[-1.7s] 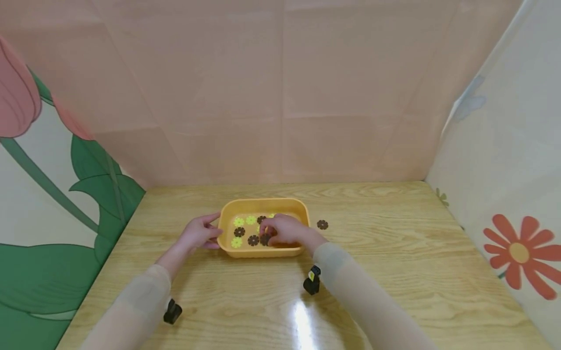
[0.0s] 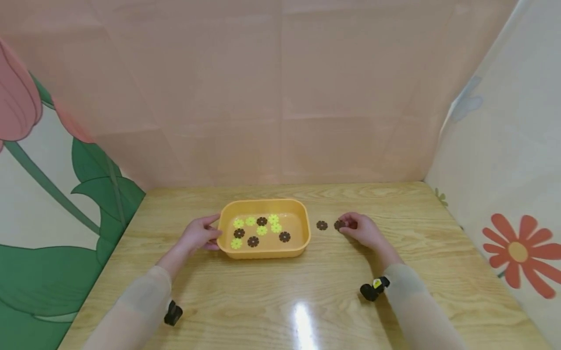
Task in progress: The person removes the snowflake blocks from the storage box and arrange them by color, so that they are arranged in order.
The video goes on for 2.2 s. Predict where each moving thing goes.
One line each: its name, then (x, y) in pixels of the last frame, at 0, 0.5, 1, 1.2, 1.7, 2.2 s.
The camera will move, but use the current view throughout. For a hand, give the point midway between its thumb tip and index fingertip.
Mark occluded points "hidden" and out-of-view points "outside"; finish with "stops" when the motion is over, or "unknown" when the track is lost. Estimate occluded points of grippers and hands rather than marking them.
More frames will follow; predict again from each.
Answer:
right hand: (351, 225) (348, 225) (349, 222) (352, 219) (343, 213) (297, 226)

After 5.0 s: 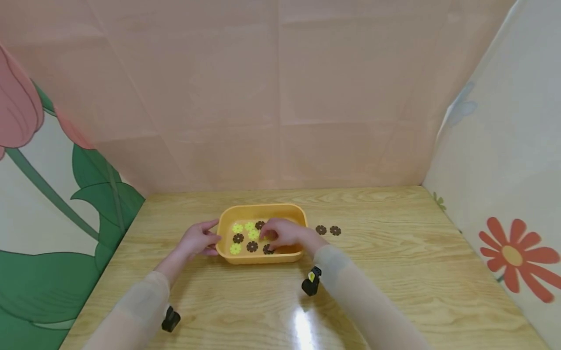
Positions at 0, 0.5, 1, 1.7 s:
brown snowflake block: (268, 249) (268, 249) (269, 246) (269, 237)

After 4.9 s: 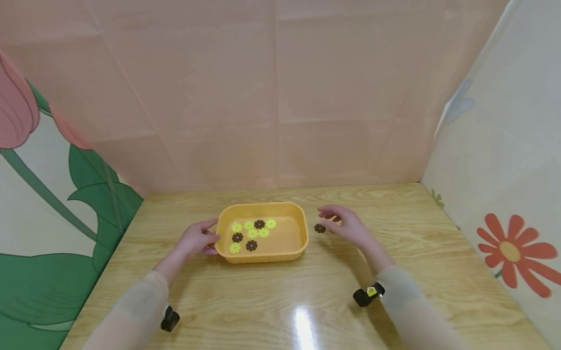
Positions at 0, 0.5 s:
right hand: (330, 217) (283, 227)

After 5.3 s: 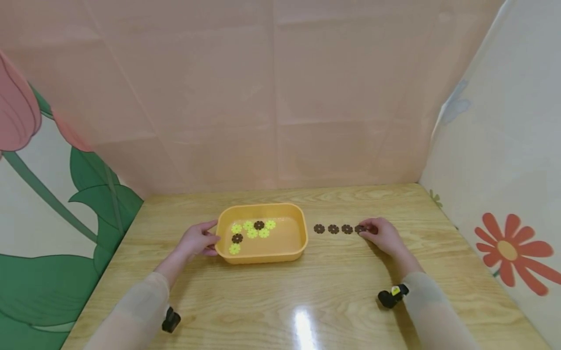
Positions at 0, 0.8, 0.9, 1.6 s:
right hand: (371, 229) (359, 222) (348, 221) (289, 223)

